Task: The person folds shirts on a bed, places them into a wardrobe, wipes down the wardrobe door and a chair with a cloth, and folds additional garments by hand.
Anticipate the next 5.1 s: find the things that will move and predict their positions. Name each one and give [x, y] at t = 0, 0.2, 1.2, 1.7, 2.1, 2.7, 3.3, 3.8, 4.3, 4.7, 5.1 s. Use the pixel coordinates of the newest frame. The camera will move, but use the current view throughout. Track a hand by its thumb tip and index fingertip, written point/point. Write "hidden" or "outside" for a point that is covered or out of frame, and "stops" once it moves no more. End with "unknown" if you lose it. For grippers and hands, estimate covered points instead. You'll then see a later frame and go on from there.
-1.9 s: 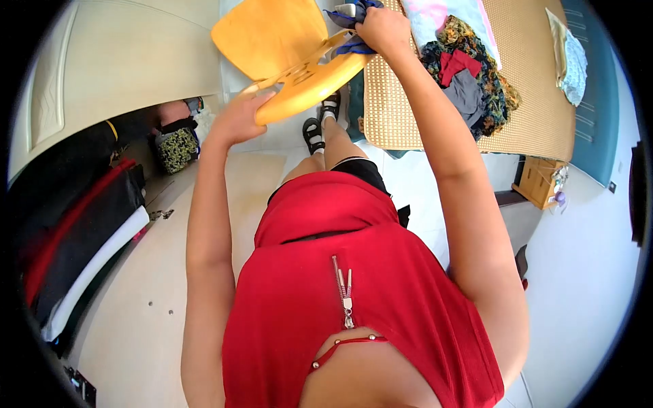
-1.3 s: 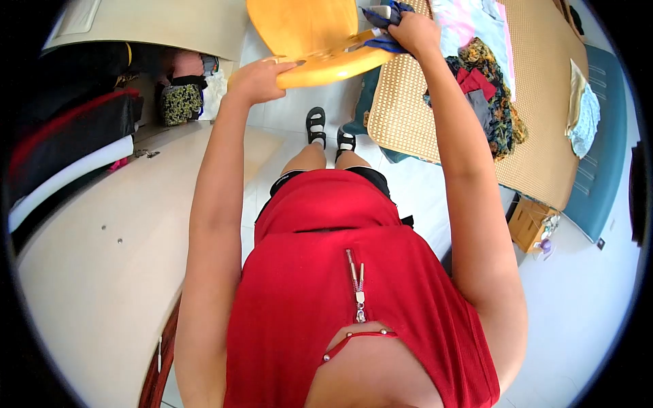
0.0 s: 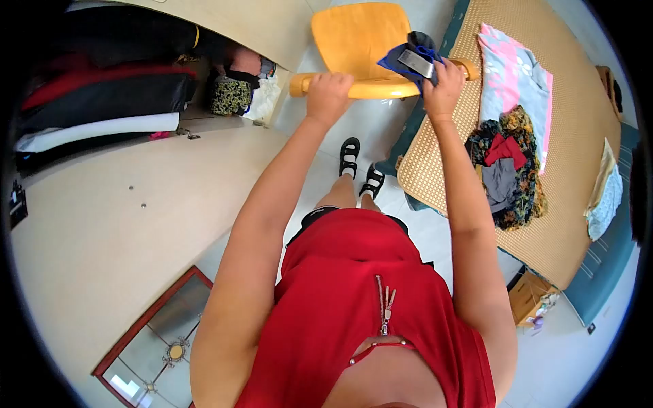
yellow wooden chair: [369, 59] [380, 48] outside outside outside outside outside outside outside stops
dark blue cleaning cloth: [411, 59] [444, 42] outside outside outside outside outside outside outside outside outside
cream wardrobe door: [240, 22] [240, 22] [240, 22] [240, 22] outside [317, 1] outside outside stops
left hand: [355, 95]/[348, 83] [381, 75]/[378, 66] outside [302, 3]/[302, 5] [214, 8]/[202, 17] outside/[274, 8] outside [389, 36]/[371, 31] [396, 32]/[384, 27] [361, 56]/[353, 56] [346, 62]/[341, 64]
right hand: [428, 74]/[433, 60] [453, 52]/[459, 38] outside outside outside outside outside outside outside outside outside

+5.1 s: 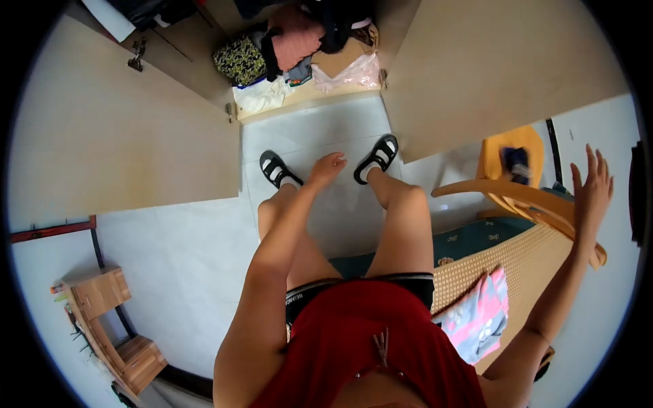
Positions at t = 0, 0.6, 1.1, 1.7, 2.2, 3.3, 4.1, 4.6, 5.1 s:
fluffy pink garment: [297, 41] [297, 41] [294, 41] [293, 58] [310, 69] [445, 286] [505, 260] [535, 350] [539, 395]
left hand: [345, 161]/[341, 154] [343, 141]/[338, 133] [315, 127]/[309, 120] [308, 126]/[302, 121] [281, 105]/[305, 104] [392, 288]/[454, 246] [526, 234]/[537, 207] unknown
right hand: [576, 171]/[588, 147] [317, 74]/[320, 74] [301, 41]/[321, 32] [296, 74]/[299, 72] [320, 75]/[323, 69] [478, 292]/[480, 273] [552, 284]/[540, 248] unknown

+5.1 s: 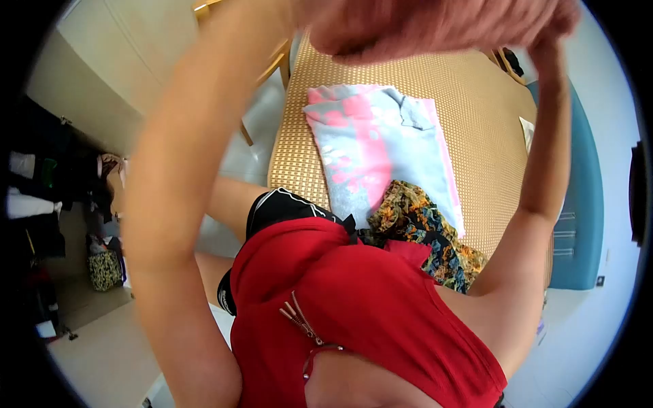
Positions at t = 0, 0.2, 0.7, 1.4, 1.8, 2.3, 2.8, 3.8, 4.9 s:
fluffy pink garment: [439, 26] [391, 120] [368, 143] [371, 139] [366, 134] [363, 105] [354, 119] [241, 154] [241, 154]
left hand: [394, 29]/[393, 23] [370, 165]/[373, 157] [343, 175]/[342, 179] [339, 150]/[333, 147] [347, 158]/[355, 149] [361, 129]/[366, 120] [357, 168]/[355, 169] [145, 212]/[150, 205] [121, 265]/[125, 259]
right hand: [515, 40]/[510, 23] [441, 175]/[432, 160] [405, 128]/[415, 116] [434, 189]/[421, 178] [392, 134]/[386, 128] [427, 94]/[419, 84] [368, 196]/[364, 160] [304, 94]/[292, 89] [153, 246]/[151, 247]

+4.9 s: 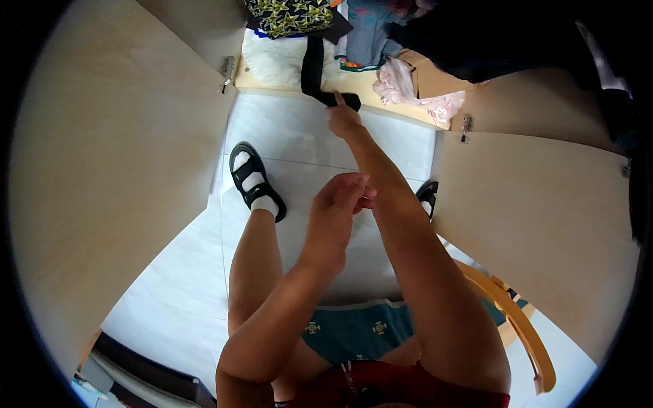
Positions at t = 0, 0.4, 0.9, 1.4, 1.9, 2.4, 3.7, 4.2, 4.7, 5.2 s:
black leggings: [316, 82] [338, 79] [332, 81] [329, 79] [458, 74] [540, 206] outside outside [522, 403] [495, 390]
left hand: [360, 178]/[369, 178] [363, 177]/[370, 175] [385, 180]/[391, 179] [359, 177]/[368, 178] [362, 175]/[371, 173] [378, 171]/[386, 172] unknown
right hand: [329, 120]/[326, 111] [364, 113]/[363, 107] [334, 117]/[342, 97] [332, 91]/[334, 90] [482, 68]/[475, 62] [591, 233]/[588, 211] outside/[530, 403] unknown

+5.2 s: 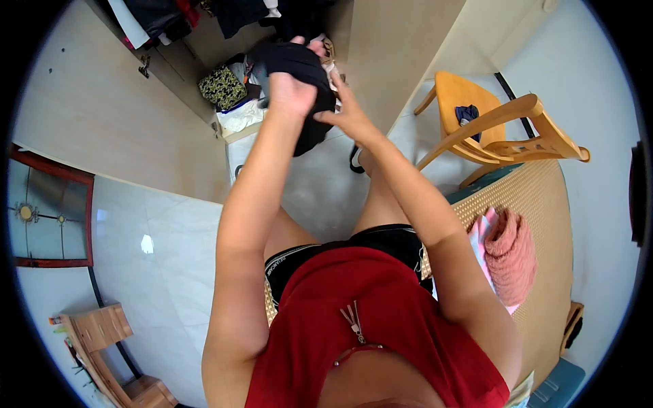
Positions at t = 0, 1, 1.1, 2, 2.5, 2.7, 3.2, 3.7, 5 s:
black leggings: [301, 87] [323, 97] [311, 103] [314, 104] [324, 106] [329, 110] [339, 122] [340, 122] [319, 175]
left hand: [286, 47]/[301, 39] [257, 106]/[288, 92] [258, 99]/[284, 90] [286, 93]/[298, 79] [315, 112]/[317, 98] [322, 123]/[327, 105] [330, 122]/[333, 112] [343, 138]/[342, 136] [329, 158]/[332, 147]
right hand: [319, 112]/[329, 77] [355, 88]/[381, 54] [359, 110]/[374, 65] [345, 136]/[347, 123] [339, 133]/[339, 119] [339, 124]/[333, 117] [354, 118]/[352, 103] [343, 130]/[342, 121] [340, 159]/[323, 154]

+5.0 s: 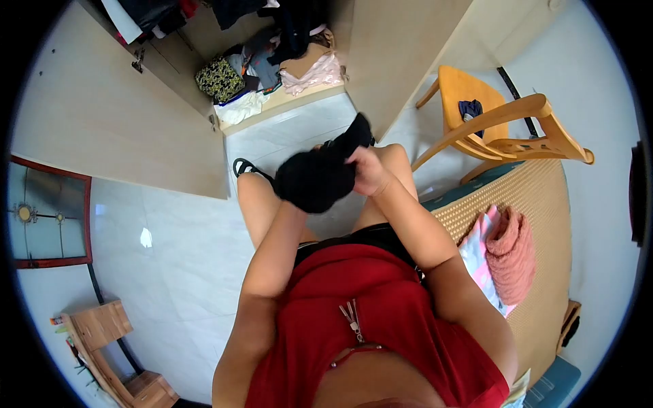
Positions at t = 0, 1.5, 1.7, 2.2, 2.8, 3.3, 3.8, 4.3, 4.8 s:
black leggings: [319, 173] [326, 165] [268, 80] hidden hidden hidden hidden hidden hidden
left hand: [329, 155]/[333, 144] [278, 137]/[279, 136] [266, 123]/[267, 123] [268, 106]/[274, 108] [263, 110]/[270, 111] [264, 113]/[270, 116] stops
right hand: [342, 157]/[324, 152] [330, 161]/[331, 165] [272, 77]/[271, 82] [300, 73]/[307, 70] [290, 64]/[289, 65] [321, 47]/[321, 47] [327, 33]/[325, 33] [322, 40]/[322, 38] [334, 7]/[331, 7]

